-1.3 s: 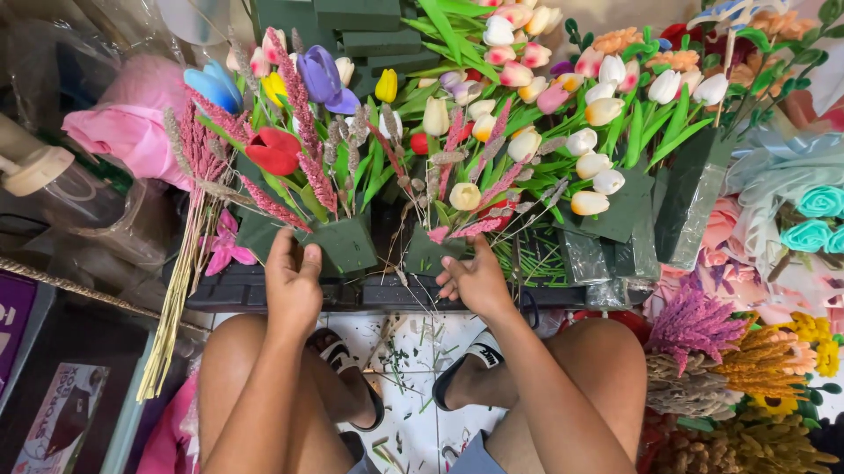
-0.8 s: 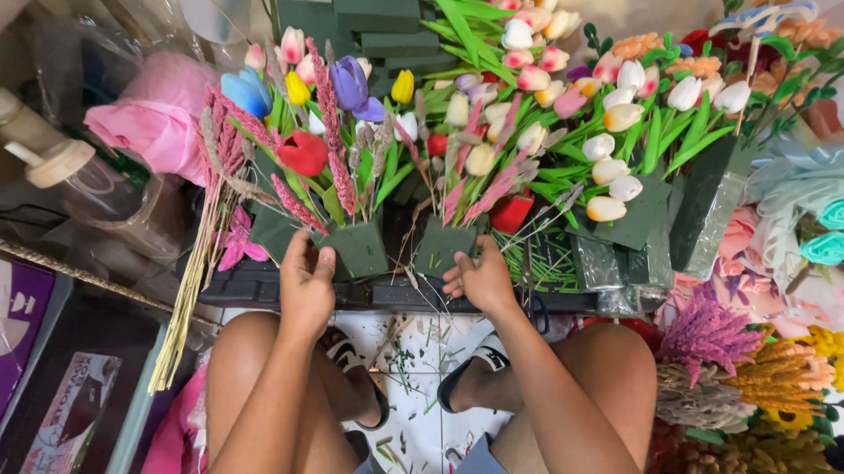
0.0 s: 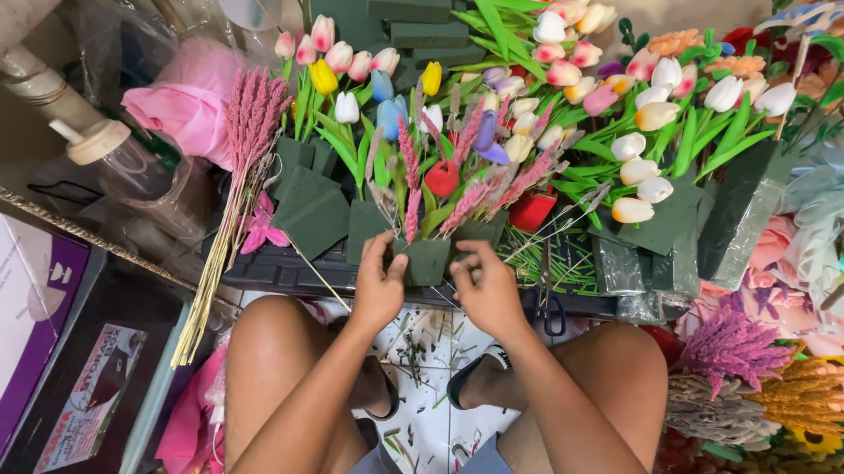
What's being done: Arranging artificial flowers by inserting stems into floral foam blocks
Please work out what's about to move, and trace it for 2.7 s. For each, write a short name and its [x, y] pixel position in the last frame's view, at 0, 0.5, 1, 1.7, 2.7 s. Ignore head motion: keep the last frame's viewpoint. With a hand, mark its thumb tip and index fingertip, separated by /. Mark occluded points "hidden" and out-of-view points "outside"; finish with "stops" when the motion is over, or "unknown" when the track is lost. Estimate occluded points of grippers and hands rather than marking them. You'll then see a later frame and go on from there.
left hand: [401, 258]/[399, 236] [403, 249]/[400, 229] [268, 167]/[261, 160] [234, 179]/[228, 177] [248, 192]/[243, 193]
right hand: [457, 267]/[458, 247] [446, 265]/[458, 237] [449, 273]/[462, 239] [450, 280]/[458, 243] [288, 244]/[283, 238]

